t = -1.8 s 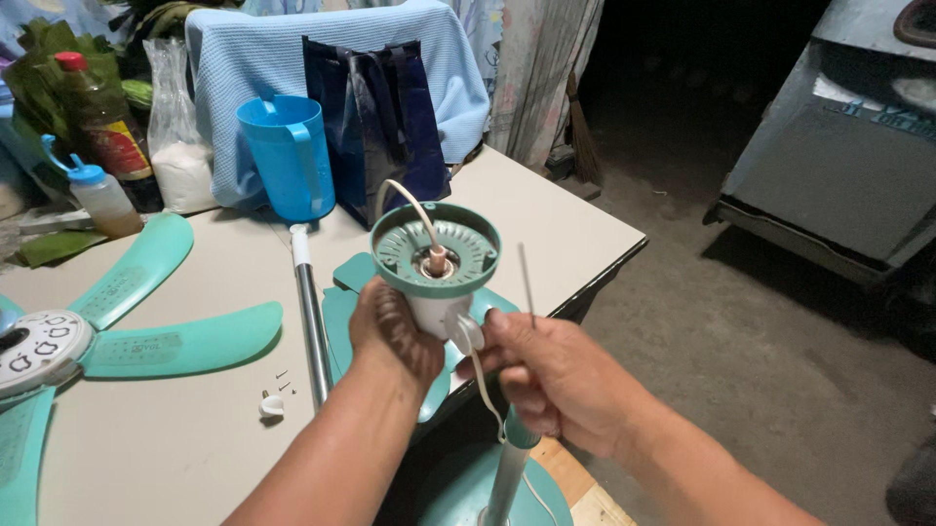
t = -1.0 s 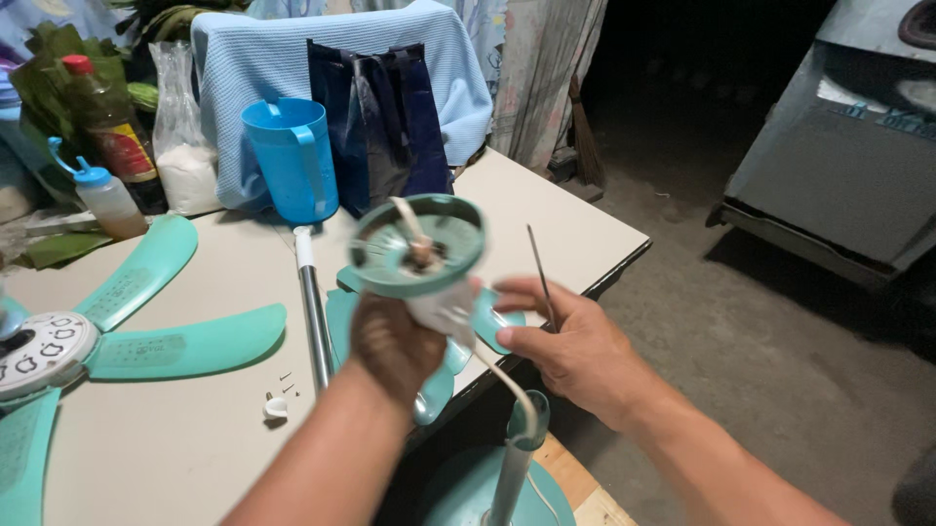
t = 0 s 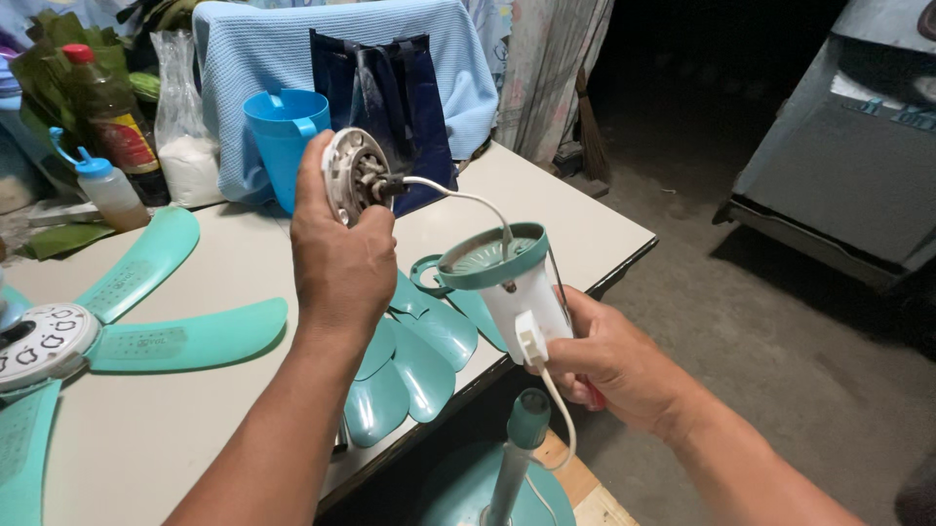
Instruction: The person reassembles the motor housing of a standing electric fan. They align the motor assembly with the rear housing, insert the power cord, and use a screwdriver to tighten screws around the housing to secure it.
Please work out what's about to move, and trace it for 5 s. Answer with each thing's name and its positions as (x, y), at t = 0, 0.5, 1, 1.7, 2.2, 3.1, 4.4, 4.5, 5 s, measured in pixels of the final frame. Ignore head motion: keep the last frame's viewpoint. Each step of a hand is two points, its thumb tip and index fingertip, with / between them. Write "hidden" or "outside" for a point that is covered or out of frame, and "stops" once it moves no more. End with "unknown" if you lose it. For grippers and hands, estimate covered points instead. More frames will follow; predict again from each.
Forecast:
white cylindrical motor housing: (524, 308) (520, 317) (501, 306) (504, 292) (498, 293) (488, 261) (486, 293) stops
round teal vented cover: (493, 257) (499, 260) (498, 233) (510, 229) (491, 222) (471, 187) (495, 237) stops
round white fan motor assembly: (357, 177) (398, 152) (414, 175) (414, 167) (399, 180) (388, 171) (433, 184) stops
red-handled screwdriver: (570, 324) (570, 328) (546, 317) (562, 347) (555, 349) (582, 335) (581, 333) (576, 330) (570, 329)
white power cord: (565, 415) (538, 409) (490, 405) (507, 408) (485, 405) (491, 412) (519, 403) (491, 410) (518, 403)
left hand: (377, 207)/(330, 124) (422, 192)/(365, 133) (443, 197)/(374, 155) (443, 199)/(383, 148) (432, 205)/(366, 163) (420, 196)/(355, 160) (451, 224)/(422, 151) stops
right hand: (533, 358)/(526, 310) (522, 358)/(519, 323) (502, 333)/(501, 342) (534, 308)/(528, 328) (534, 292)/(526, 336) (540, 298)/(495, 335) (531, 324)/(512, 360) (539, 319)/(514, 345) (524, 337)/(507, 368)

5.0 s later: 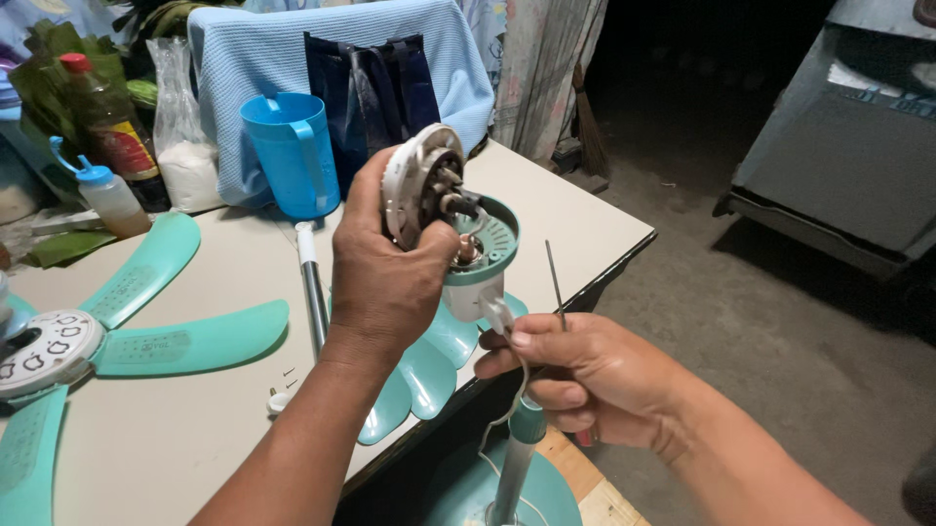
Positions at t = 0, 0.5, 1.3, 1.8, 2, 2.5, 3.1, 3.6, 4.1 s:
white cylindrical motor housing: (474, 294) (493, 264) (535, 235) (537, 230) (543, 226) (548, 226) (551, 235) (569, 218) (579, 207)
round teal vented cover: (481, 238) (472, 213) (479, 199) (479, 193) (483, 179) (479, 185) (508, 183) (499, 193) (473, 199)
round white fan motor assembly: (424, 184) (398, 169) (408, 159) (384, 152) (384, 142) (423, 152) (463, 140) (429, 148) (412, 170)
red-handled screwdriver: (563, 326) (594, 304) (579, 329) (584, 318) (584, 333) (590, 313) (597, 312) (603, 297) (623, 275)
white power cord: (513, 400) (499, 394) (521, 383) (534, 340) (522, 362) (522, 364) (529, 370) (527, 362) (528, 355)
left hand: (440, 228)/(413, 154) (419, 208)/(380, 146) (430, 203)/(387, 133) (413, 200)/(357, 123) (413, 197)/(361, 112) (431, 191)/(397, 122) (462, 194)/(444, 89) (465, 162)/(411, 113) (459, 184)/(405, 116)
right hand: (518, 335)/(502, 366) (549, 278)/(495, 309) (555, 268)/(511, 310) (547, 259)/(507, 304) (549, 265)/(489, 314) (538, 267)/(499, 320) (561, 257)/(544, 300) (557, 267)/(530, 305) (551, 268)/(540, 270)

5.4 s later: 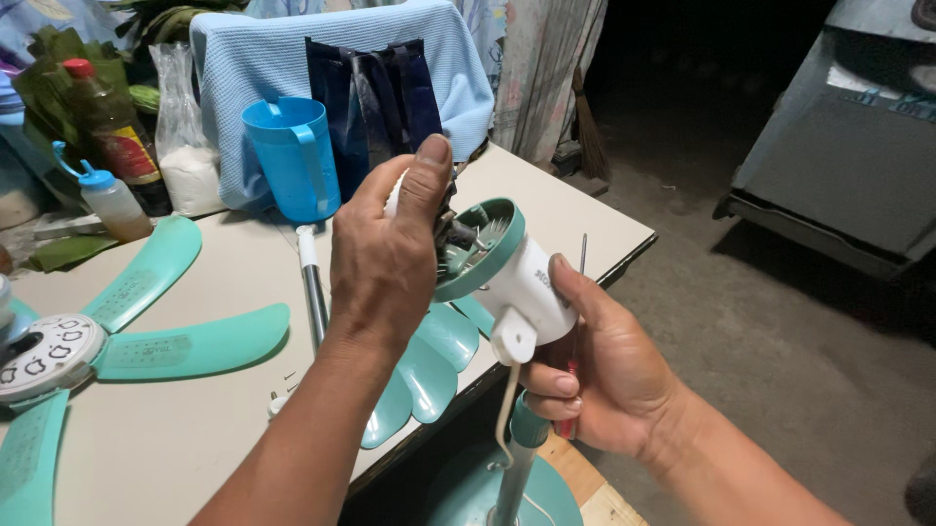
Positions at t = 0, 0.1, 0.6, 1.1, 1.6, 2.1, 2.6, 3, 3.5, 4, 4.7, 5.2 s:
white cylindrical motor housing: (528, 291) (531, 291) (526, 294) (537, 293) (540, 292) (544, 285) (547, 270) (571, 265) (595, 269) (596, 249) (575, 240) (572, 263)
round teal vented cover: (480, 250) (481, 250) (485, 256) (497, 255) (500, 252) (501, 247) (495, 240) (500, 244) (529, 253) (512, 240) (481, 237) (496, 240)
round white fan motor assembly: (431, 205) (428, 202) (437, 201) (445, 202) (446, 202) (451, 201) (442, 202) (464, 212) (482, 216) (474, 217) (434, 216) (454, 210)
red-handled screwdriver: (575, 336) (576, 336) (574, 339) (580, 344) (583, 343) (585, 338) (589, 321) (602, 311) (609, 298) (633, 285) (638, 270) (633, 289)
white power cord: (503, 418) (510, 417) (515, 421) (527, 416) (539, 413) (544, 408) (546, 399) (532, 391) (502, 382) (520, 378) (521, 356) (502, 383)
left hand: (432, 146)/(448, 182) (444, 146)/(455, 188) (474, 161)/(465, 193) (479, 163)/(466, 185) (481, 172)/(464, 178) (488, 170)/(469, 177) (460, 180)/(456, 169) (436, 209)/(467, 172) (478, 222)/(501, 162) (475, 241)/(494, 133) (411, 210)/(449, 138) (443, 209)/(458, 140)
right hand: (559, 260)/(509, 311) (561, 260)/(516, 309) (556, 266)/(509, 325) (566, 261)/(518, 319) (570, 260)/(523, 321) (572, 252)/(523, 316) (569, 240)/(527, 297) (594, 251)/(545, 287) (602, 279)/(556, 231) (619, 261)/(566, 213) (571, 289)/(581, 201) (603, 267)/(548, 240)

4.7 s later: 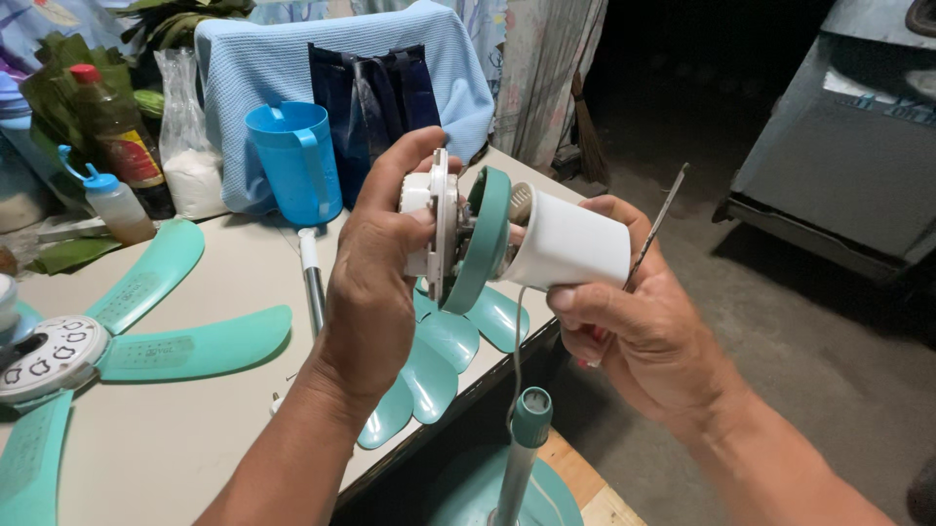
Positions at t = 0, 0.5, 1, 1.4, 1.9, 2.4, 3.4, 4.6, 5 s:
white cylindrical motor housing: (570, 243) (567, 266) (565, 277) (557, 307) (557, 314) (541, 334) stops
round teal vented cover: (477, 240) (492, 243) (496, 244) (497, 270) (502, 270) (503, 275) (495, 279) (501, 286) (493, 290)
round white fan motor assembly: (430, 219) (449, 213) (459, 220) (469, 231) (475, 229) (492, 226) (480, 238) (498, 239) (495, 240)
red-handled screwdriver: (633, 272) (629, 291) (613, 318) (594, 355) (588, 369) (568, 411) (574, 406) (584, 424) (583, 421)
white power cord: (518, 358) (498, 385) (551, 415) (586, 432) (598, 428) (615, 432) (623, 426) (631, 425) (633, 421)
left hand: (406, 213)/(445, 141) (437, 211)/(453, 144) (443, 159)/(466, 147) (451, 175)/(473, 225) (485, 153)/(473, 248) (513, 152)/(473, 228) (476, 159)/(480, 211) (473, 226)/(491, 208) (494, 200)/(489, 228)
right hand: (566, 292)/(577, 203) (598, 269)/(544, 243) (605, 236)/(534, 302) (582, 259)/(528, 336) (579, 263)/(525, 343) (550, 291)/(501, 363) (546, 303)/(503, 349) (564, 289)/(511, 367) (574, 281)/(522, 365)

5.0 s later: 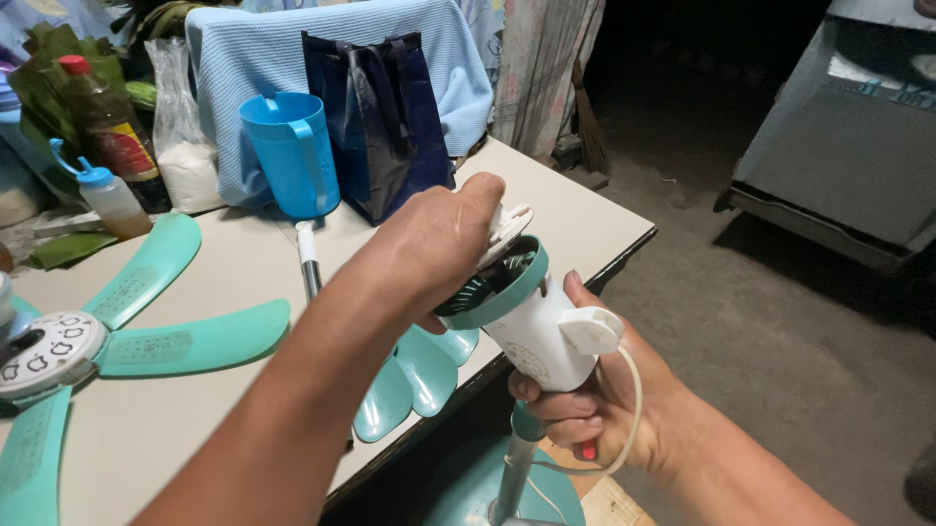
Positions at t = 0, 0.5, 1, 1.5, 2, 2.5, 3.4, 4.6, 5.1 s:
white cylindrical motor housing: (543, 336) (544, 339) (544, 345) (558, 312) (547, 314) (546, 314) (558, 296) stops
round teal vented cover: (497, 285) (497, 285) (498, 296) (510, 272) (511, 264) (518, 255) (514, 241) (513, 225) (514, 221)
round white fan motor assembly: (500, 234) (494, 246) (498, 257) (494, 242) (489, 231) (509, 226) (511, 202) (493, 192) (495, 185)
red-handled screwdriver: (586, 416) (584, 417) (586, 423) (601, 366) (600, 370) (604, 336) (620, 320) (626, 316) (626, 310)
white power cord: (636, 418) (640, 417) (637, 427) (629, 399) (614, 397) (600, 388) (608, 371) (619, 370) (615, 375)
left hand: (500, 194)/(494, 222) (508, 200)/(524, 193) (509, 197)/(507, 238) (468, 176)/(506, 219) (502, 200)/(508, 223) (510, 201)/(518, 225) (510, 165)/(520, 189) (518, 220)/(532, 191) (527, 209)/(531, 183)
right hand: (578, 276)/(525, 360) (573, 279)/(519, 353) (572, 285)/(525, 361) (593, 262)/(541, 329) (587, 257)/(524, 323) (573, 265)/(534, 314) (597, 244)/(546, 289) (601, 240)/(549, 288) (606, 244)/(545, 291)

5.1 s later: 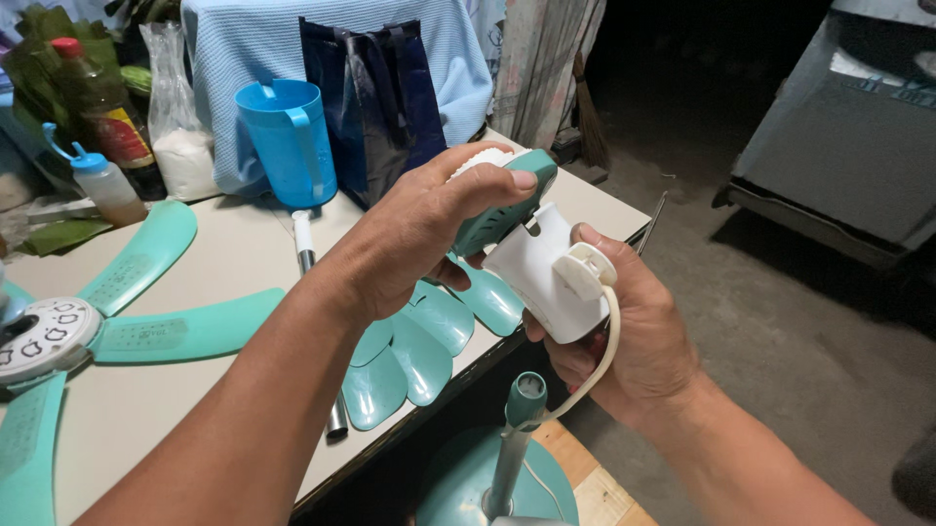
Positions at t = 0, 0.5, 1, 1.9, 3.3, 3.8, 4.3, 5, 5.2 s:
white cylindrical motor housing: (548, 278) (569, 266) (561, 262) (554, 280) (386, 325) (375, 328) (354, 324) (362, 312) (409, 305)
round teal vented cover: (506, 202) (526, 189) (520, 193) (511, 215) (351, 255) (337, 264) (317, 268) (323, 259) (374, 248)
round white fan motor assembly: (487, 164) (510, 146) (506, 147) (504, 171) (323, 228) (309, 245) (285, 253) (286, 243) hidden
red-handled screwdriver: (619, 292) (639, 278) (629, 277) (623, 292) (419, 231) hidden hidden (407, 219) (465, 190)
white power cord: (607, 358) (633, 344) (623, 347) (620, 362) (414, 383) (427, 362) (414, 357) (419, 345) (454, 339)
left hand: (518, 187)/(524, 164) (546, 174)/(534, 146) (531, 176)/(526, 156) (520, 186)/(537, 184) (306, 238)/(355, 234) (289, 245)/(344, 250) (265, 248)/(322, 258) (275, 234)/(324, 246) (329, 214)/(378, 231)
right hand: (600, 225)/(538, 273) (615, 208)/(546, 262) (607, 203)/(536, 252) (596, 222)/(537, 290) (399, 278)/(396, 285) (289, 313)/(287, 318) (279, 288)/(283, 292) (370, 233)/(369, 238) (427, 212)/(418, 209)

